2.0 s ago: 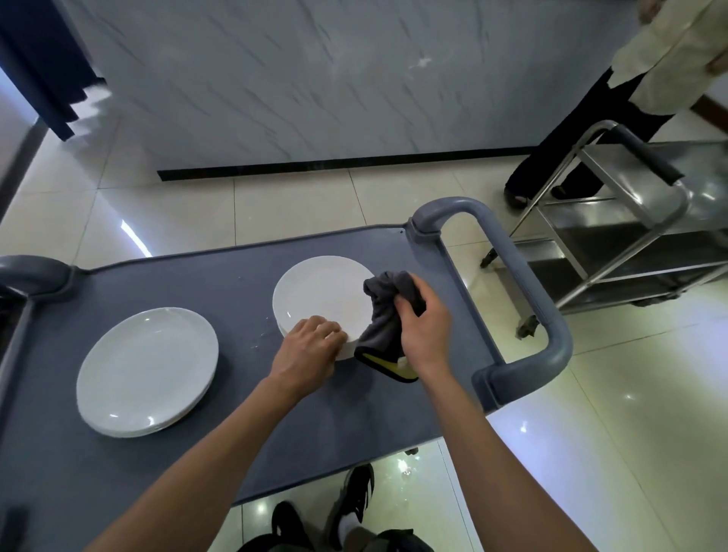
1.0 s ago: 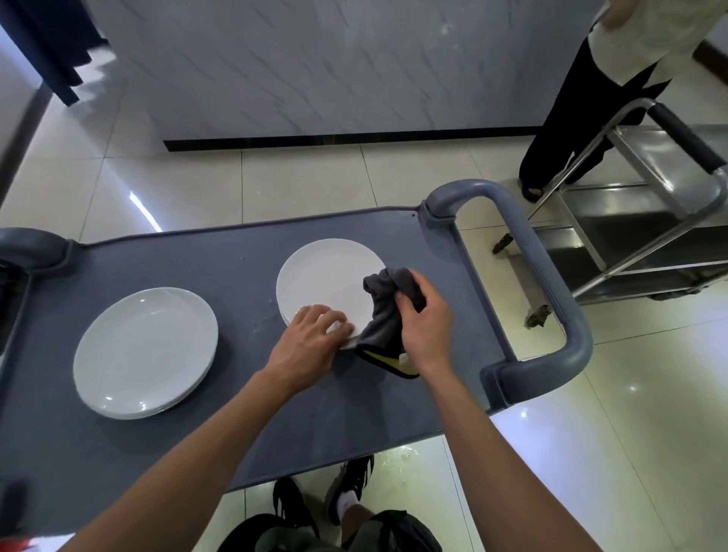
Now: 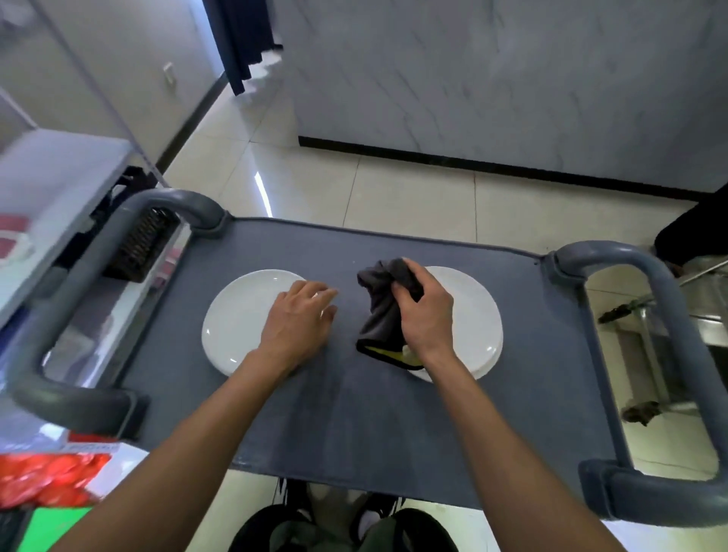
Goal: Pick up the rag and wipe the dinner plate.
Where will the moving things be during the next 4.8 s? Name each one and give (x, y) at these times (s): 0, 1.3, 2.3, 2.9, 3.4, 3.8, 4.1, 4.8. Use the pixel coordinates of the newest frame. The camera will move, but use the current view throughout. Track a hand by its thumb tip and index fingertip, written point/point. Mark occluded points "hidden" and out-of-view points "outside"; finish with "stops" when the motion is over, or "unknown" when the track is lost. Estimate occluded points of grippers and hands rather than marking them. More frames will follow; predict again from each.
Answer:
dark gray rag with yellow underside: (386, 311) (260, 332) (263, 337) (259, 333) (278, 292) (308, 244) (336, 211) (445, 158)
white dinner plate: (257, 322) (257, 322) (259, 321) (259, 322) (291, 276) (344, 267) (370, 242) (415, 167)
left hand: (329, 307)/(332, 293) (229, 321)/(212, 310) (213, 314)/(209, 309) (213, 322)/(217, 312) (247, 284)/(254, 266) (289, 270)/(300, 249) (313, 247)/(322, 225) (359, 191)/(364, 164)
right hand: (396, 282)/(397, 261) (270, 311)/(260, 291) (270, 319)/(273, 296) (269, 338)/(269, 298) (290, 294)/(288, 253) (324, 241)/(320, 200) (356, 207)/(355, 165) (464, 152)/(476, 104)

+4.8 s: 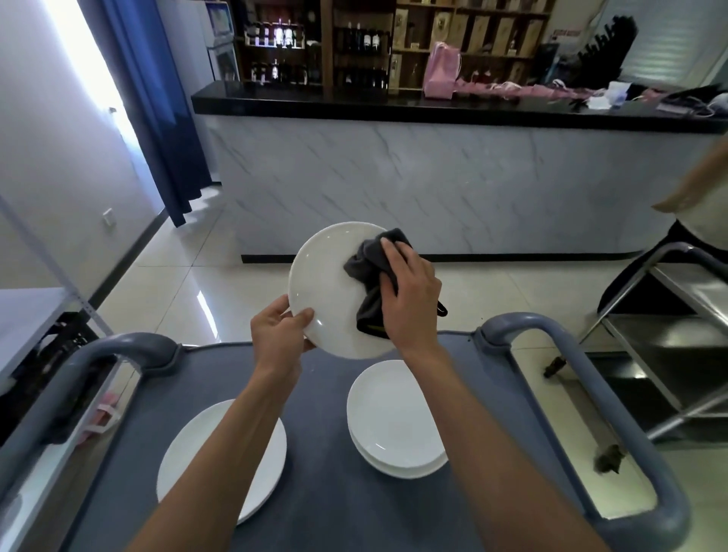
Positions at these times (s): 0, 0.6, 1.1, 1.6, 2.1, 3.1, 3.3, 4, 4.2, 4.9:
dark gray rag with yellow underside: (374, 279) (333, 332) (378, 304) (367, 267) (315, 303) (370, 273) (370, 290) (327, 349) (347, 335) (350, 282)
white dinner plate: (353, 290) (342, 274) (341, 280) (358, 302) (343, 295) (348, 300) (343, 295) (337, 297) (334, 298) (343, 330)
left hand: (311, 314)/(312, 294) (301, 305)/(300, 289) (301, 305)/(301, 288) (314, 318)/(316, 296) (304, 316)/(309, 295) (304, 319)/(305, 294) (301, 316)/(302, 294) (293, 317)/(290, 298) (289, 319)/(289, 300) (299, 343)/(303, 323)
right hand: (387, 273)/(387, 241) (346, 336)/(337, 307) (395, 303)/(387, 277) (381, 260)/(376, 233) (330, 294)/(320, 270) (384, 264)/(380, 237) (386, 287)/(383, 257) (340, 351)/(333, 321) (364, 334)/(355, 304) (364, 278)/(361, 244)

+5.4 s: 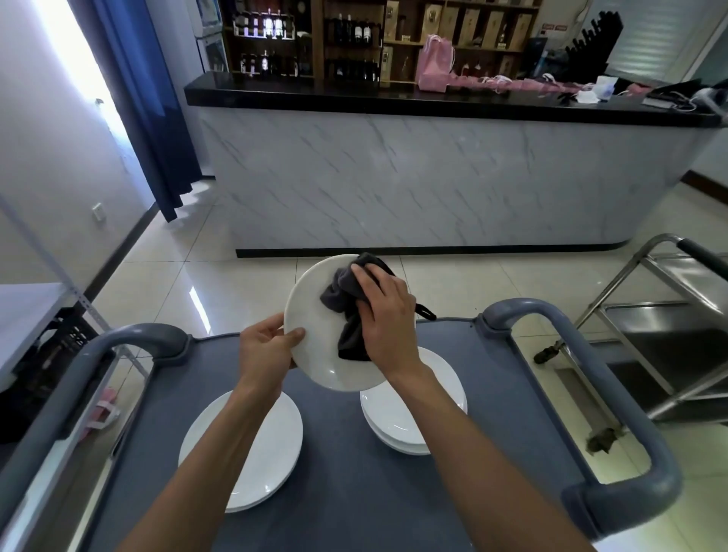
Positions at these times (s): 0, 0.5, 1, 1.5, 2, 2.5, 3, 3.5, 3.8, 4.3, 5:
dark gray rag with yellow underside: (349, 303) (374, 311) (366, 341) (361, 354) (375, 339) (374, 332) (376, 343) (384, 362) (356, 354) (337, 329) (332, 328)
white dinner plate: (348, 322) (340, 330) (328, 350) (319, 363) (337, 343) (338, 337) (327, 326) (323, 311) (338, 315) (352, 347) (323, 331)
left hand: (303, 329)/(305, 310) (293, 340)/(294, 320) (277, 356)/(281, 338) (268, 364)/(271, 344) (263, 334)/(287, 346) (291, 338)/(313, 377) (293, 332)/(299, 333) (277, 320)/(285, 310) (295, 321)/(301, 311) (314, 335)/(321, 323) (285, 331)/(293, 317)
right hand: (365, 296)/(358, 268) (389, 304)/(392, 270) (375, 328)/(384, 289) (369, 341)/(370, 303) (390, 330)/(387, 295) (396, 327)/(388, 293) (390, 335)/(374, 307) (408, 358)/(375, 322) (364, 348)/(359, 312) (354, 310)/(352, 286) (336, 326)/(349, 290)

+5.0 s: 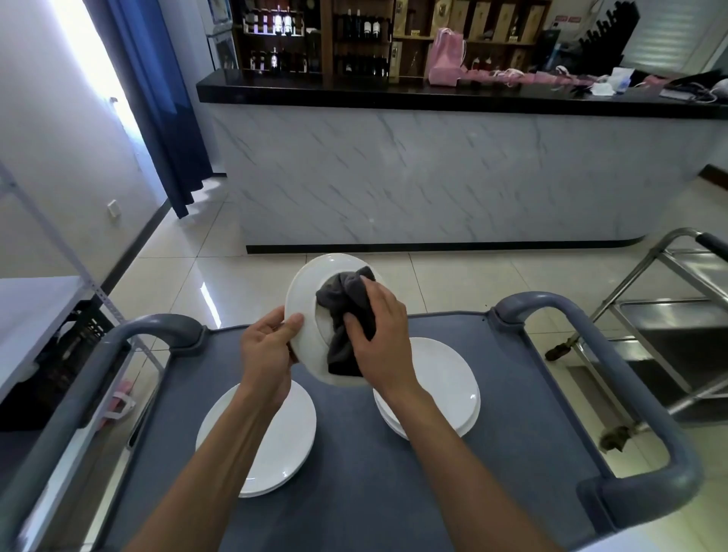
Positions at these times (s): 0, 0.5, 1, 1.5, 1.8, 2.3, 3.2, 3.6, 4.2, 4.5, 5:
dark gray rag with yellow underside: (347, 316) (326, 302) (347, 279) (359, 287) (332, 305) (307, 328) (379, 290) (349, 296) (428, 331) (475, 343) (504, 354)
white dinner plate: (338, 320) (336, 319) (322, 308) (304, 281) (306, 278) (314, 285) (325, 313) (335, 328) (384, 333) (415, 338) (434, 351)
left hand: (300, 319)/(308, 306) (302, 307)/(308, 305) (285, 308)/(289, 304) (262, 296)/(264, 288) (271, 295)/(271, 288) (277, 301)/(278, 297) (271, 312)/(281, 305) (291, 320)/(297, 313) (361, 320)/(367, 316) (399, 330)/(401, 325) (423, 365)/(428, 362)
right hand: (350, 315)/(363, 280) (340, 293)/(334, 259) (355, 262)/(352, 237) (369, 269)/(362, 248) (341, 297)/(347, 269) (318, 325)/(325, 291) (390, 282)/(389, 247) (361, 286)/(354, 252) (438, 320)/(438, 289) (485, 333)/(486, 301) (516, 345)/(518, 315)

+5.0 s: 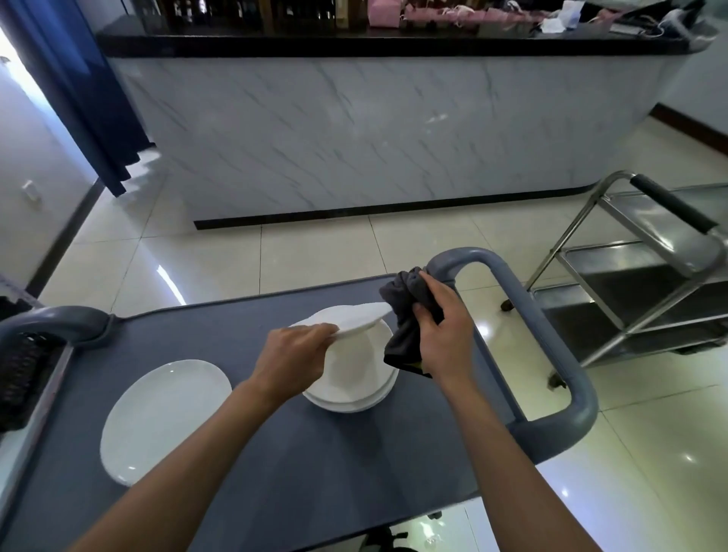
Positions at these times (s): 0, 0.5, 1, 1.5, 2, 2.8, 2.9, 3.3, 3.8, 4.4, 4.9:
dark gray rag with yellow underside: (407, 316) (399, 340) (388, 358) (377, 363) (347, 360) (191, 406) (183, 412) (175, 423) (182, 422) (180, 434) (175, 419)
white dinner plate: (341, 320) (337, 336) (338, 349) (344, 351) stops
white dinner plate: (166, 422) (166, 422) (166, 422) (166, 422) (166, 422) (166, 422) (166, 422) (166, 422) (166, 422) (165, 426) (152, 385)
left hand: (325, 336)/(331, 333) (325, 371)/(338, 366) (334, 395)/(340, 391) (333, 406)/(344, 396) (298, 383)/(299, 368) (126, 436)/(108, 422) (123, 443)/(104, 433) (135, 438)/(107, 433) (126, 438)/(108, 438) (110, 453)/(112, 443) (101, 425)/(106, 405)
right hand: (419, 306)/(420, 275) (407, 330)/(406, 301) (397, 348)/(395, 319) (386, 355)/(381, 325) (355, 352)/(346, 323) (202, 395)/(183, 367) (194, 401)/(173, 374) (185, 413)/(166, 387) (192, 413)/(173, 385) (189, 424)/(174, 393) (186, 411)/(175, 376)

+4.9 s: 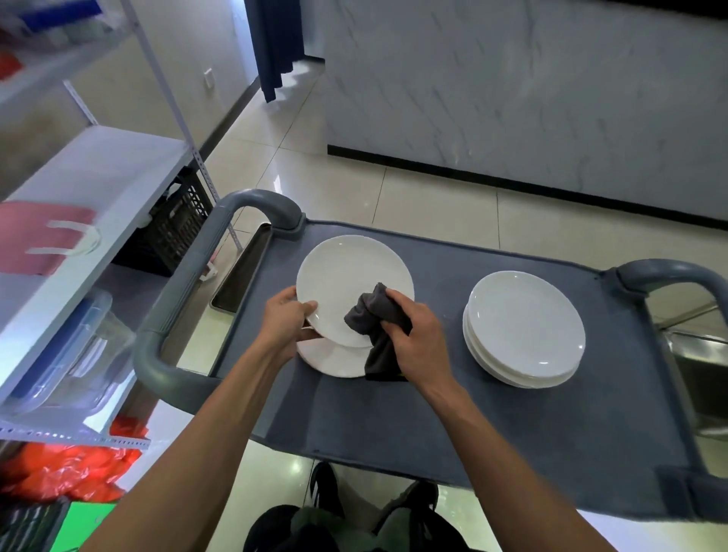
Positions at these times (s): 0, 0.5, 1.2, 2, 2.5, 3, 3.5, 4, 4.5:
dark gray rag with yellow underside: (379, 328) (411, 294) (447, 241) (485, 233) (454, 270) (445, 299) (512, 256) (520, 194) (590, 174)
white dinner plate: (355, 290) (413, 253) (483, 272) (460, 265) (448, 255) (451, 256) (467, 261) (538, 242) (559, 220)
left hand: (313, 308)/(317, 293) (366, 267)/(375, 248) (429, 272)/(444, 256) (407, 271)/(419, 247) (396, 265)/(405, 240) (400, 262)/(403, 238) (416, 260)/(423, 234) (488, 233)/(508, 209) (512, 227)/(515, 194)
right hand: (389, 325)/(387, 291) (420, 290)/(424, 256) (463, 230)/(464, 196) (505, 221)/(509, 191) (454, 277)/(476, 235) (456, 305)/(459, 267) (532, 256)/(535, 219) (546, 185)/(545, 147) (620, 163)/(616, 127)

